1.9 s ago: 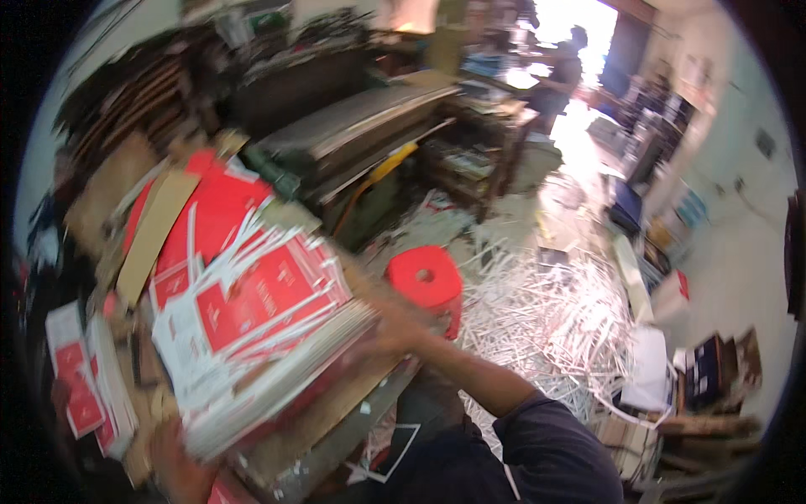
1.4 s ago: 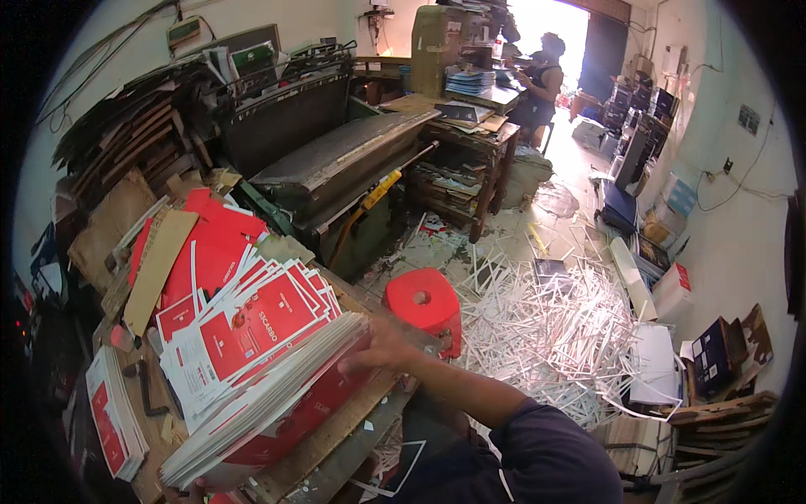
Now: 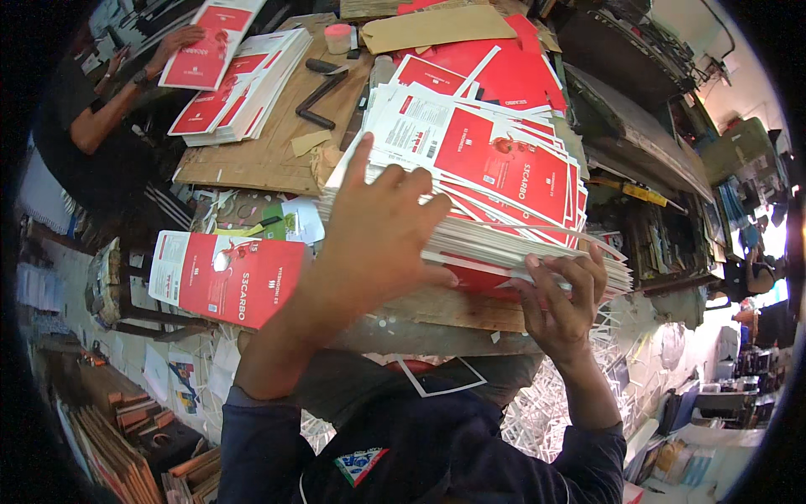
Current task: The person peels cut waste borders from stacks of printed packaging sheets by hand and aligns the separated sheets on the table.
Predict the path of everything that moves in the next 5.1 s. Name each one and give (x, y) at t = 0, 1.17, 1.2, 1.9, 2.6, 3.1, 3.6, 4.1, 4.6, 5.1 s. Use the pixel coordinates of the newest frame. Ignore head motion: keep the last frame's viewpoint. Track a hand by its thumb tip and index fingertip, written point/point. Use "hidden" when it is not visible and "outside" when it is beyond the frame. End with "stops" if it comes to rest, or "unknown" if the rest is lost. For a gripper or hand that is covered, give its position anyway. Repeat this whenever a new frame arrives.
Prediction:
stack of red and white printed sheets: (479, 252) (492, 247) (493, 246) (491, 238) (484, 236) (460, 241) (470, 241) (492, 253) (496, 160) outside
bunch of white paper waste strips: hidden hidden hidden hidden (492, 276) (475, 313) (473, 334) (471, 348) (520, 351) (525, 427)
left hand: (445, 279)/(441, 202) (472, 273)/(469, 212) (472, 271)/(469, 212) (467, 264)/(474, 212) (469, 250)/(463, 226) (401, 292)/(404, 288) (450, 319)/(442, 252) (442, 270)/(442, 220) (365, 194)/(358, 117) (203, 81)/(224, 52)
right hand: (521, 285)/(529, 261) (522, 279)/(522, 257) (523, 279)/(520, 255) (513, 268)/(520, 248) (511, 284)/(516, 257) (496, 272)/(503, 225) (493, 271)/(495, 220) (603, 310)/(656, 256) (582, 333)/(579, 320) (582, 456)/(587, 445)

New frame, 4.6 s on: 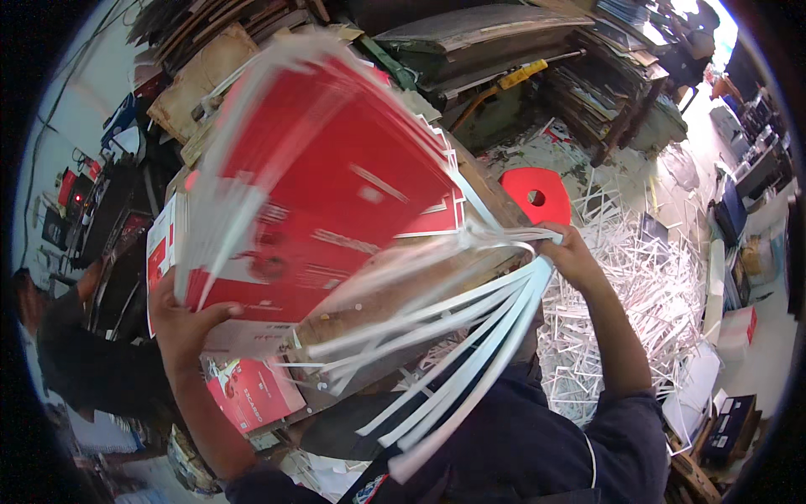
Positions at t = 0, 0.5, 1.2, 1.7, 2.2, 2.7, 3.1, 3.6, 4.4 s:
stack of red and white printed sheets: (302, 202) (128, 203) (300, 185) (354, 268) (339, 274) (333, 284) (333, 284) (336, 288) (302, 307)
bunch of white paper waste strips: (485, 309) (590, 350) hidden hidden hidden hidden hidden hidden hidden
left hand: (233, 302)/(199, 263) (124, 308)/(127, 277) (251, 329)/(205, 290) (326, 314)/(292, 271) (283, 332)/(227, 290) (274, 325)/(241, 299) (263, 319)/(240, 309) (258, 329)/(243, 313) (278, 342)/(209, 322)
right hand: (534, 250)/(522, 241) (662, 337)/(660, 323) (469, 231)/(493, 184) (468, 245)/(488, 149) (465, 247)/(473, 191) (471, 229)/(476, 178) (482, 210)/(478, 181) (485, 213)/(477, 187) (368, 300)/(339, 266)

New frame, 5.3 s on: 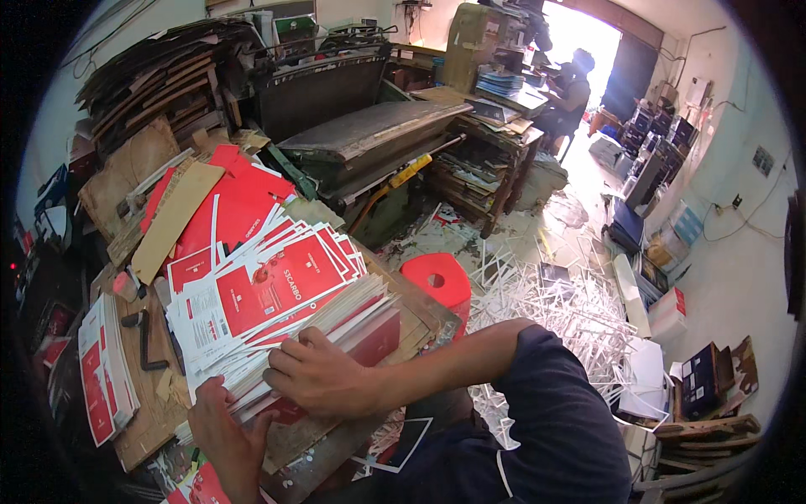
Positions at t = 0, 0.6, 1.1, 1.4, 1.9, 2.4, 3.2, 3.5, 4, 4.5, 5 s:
stack of red and white printed sheets: (330, 346) (319, 351) (269, 396) (268, 392) (276, 384) (268, 381) (305, 360) (318, 359) (201, 289) (155, 296) (314, 370)
bunch of white paper waste strips: hidden hidden hidden (297, 407) (310, 402) (360, 427) (449, 369) (454, 362) (493, 338) hidden hidden
left hand: (277, 413)/(221, 384) (269, 421)/(227, 400) (271, 407)/(232, 381) (255, 404)/(241, 387) (264, 416)/(252, 411) outside/(348, 493) (265, 406)/(235, 376) (293, 407)/(265, 380) (163, 409)/(120, 366) (144, 421)/(99, 382) (307, 406)/(267, 357)
right hand: (290, 391)/(279, 378) (278, 400)/(275, 387) (273, 388)/(284, 377) (284, 390)/(294, 388) (299, 387)/(269, 353) (284, 378)/(259, 340) (425, 321)/(402, 262) (420, 314)/(399, 285) (469, 306)/(462, 296) (649, 278)/(656, 261) (403, 324)/(399, 265)

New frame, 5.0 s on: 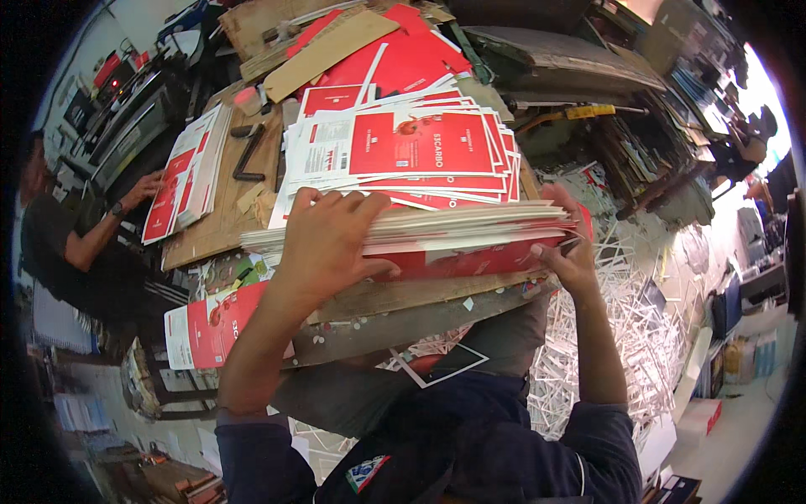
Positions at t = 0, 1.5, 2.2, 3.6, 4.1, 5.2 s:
stack of red and white printed sheets: (422, 242) (387, 231) (367, 234) (389, 242) (362, 240) (377, 245)
left hand: (395, 275)/(382, 204) (399, 257)/(369, 248) (291, 227)/(261, 225) (322, 267)/(274, 216) (299, 237)/(276, 221) (315, 238)/(279, 220)
right hand: (533, 247)/(558, 188) (461, 232)/(461, 162) (463, 254)/(462, 189) (540, 235)/(546, 185) (412, 249)/(409, 208) (375, 228)/(406, 199)

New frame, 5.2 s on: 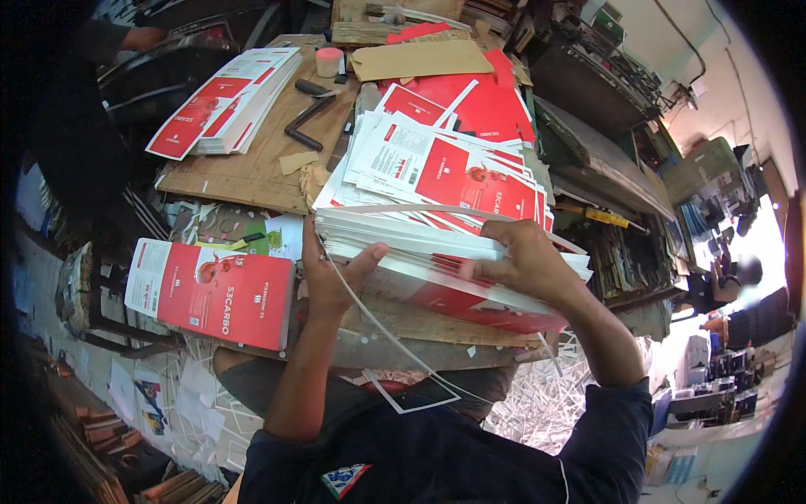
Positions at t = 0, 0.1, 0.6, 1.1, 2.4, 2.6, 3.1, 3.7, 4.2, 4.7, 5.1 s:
stack of red and white printed sheets: (447, 280) (445, 279) (448, 290) (444, 290) (463, 319) (465, 343) (469, 366) (441, 372) (464, 372) (435, 125) (492, 217)
bunch of white paper waste frames: (422, 237) (424, 235) (417, 232) (415, 232) (434, 233) (449, 221) (405, 244) (454, 200) (592, 328) (654, 494) hidden
left hand: (385, 247)/(340, 207) (383, 247)/(337, 206) (381, 256)/(338, 205) (395, 281)/(305, 207) (426, 340)/(439, 312) (414, 349)/(423, 336) (448, 376)/(449, 370) (428, 394)/(422, 386) (364, 338)/(369, 310) (335, 102)/(323, 89) (421, 226)/(420, 174)
right hand: (462, 267)/(482, 248) (460, 284)/(480, 249) (464, 261)/(473, 245) (466, 297)/(468, 252) (513, 263)/(516, 237) (526, 235)/(528, 213) (453, 262)/(452, 231) (487, 215)/(493, 193) (631, 341)/(636, 343) (628, 492)/(631, 501) (637, 388)/(658, 383)

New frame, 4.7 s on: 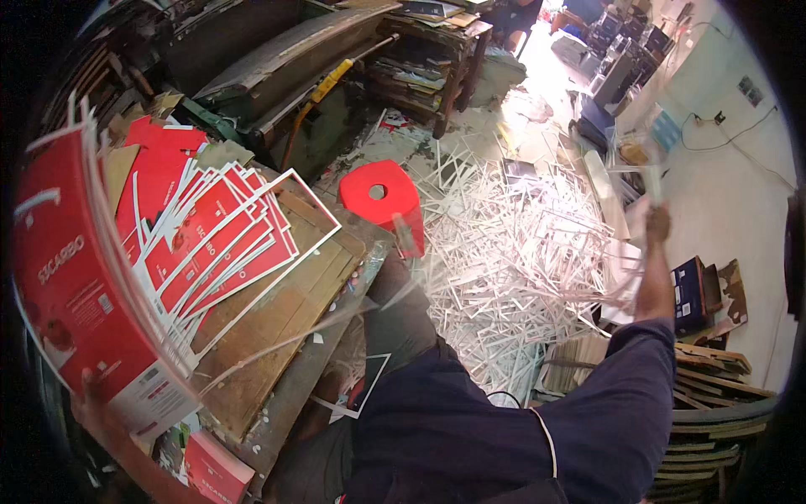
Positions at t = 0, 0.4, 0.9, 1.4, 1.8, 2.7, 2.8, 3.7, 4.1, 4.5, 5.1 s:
stack of red and white printed sheets: (94, 290) (152, 301) (205, 347) (193, 367) (188, 391) (186, 393) (184, 394) (192, 376) stops
long thin white paper strip: hidden hidden hidden hidden (229, 460) (249, 473) (262, 481) (280, 493) (282, 498) (279, 500) (287, 503)
left hand: (65, 399)/(62, 385) (137, 394)/(101, 373) (213, 390)/(162, 354) (186, 443)/(141, 422) (185, 430)/(145, 438) (147, 447)/(145, 443) (148, 449)/(145, 446) (162, 446)/(149, 450) (163, 450)/(155, 451) (154, 452)/(151, 450) (163, 452)/(152, 451)
right hand: (614, 200)/(627, 201) (492, 151)/(508, 122) (266, 280)/(250, 221) (271, 282)/(259, 212) (289, 380)/(271, 370) (224, 376)/(193, 332) (222, 380)/(191, 335) (227, 378)/(191, 334) (225, 380)/(191, 335) (225, 379)/(194, 334) (223, 371)/(188, 333)

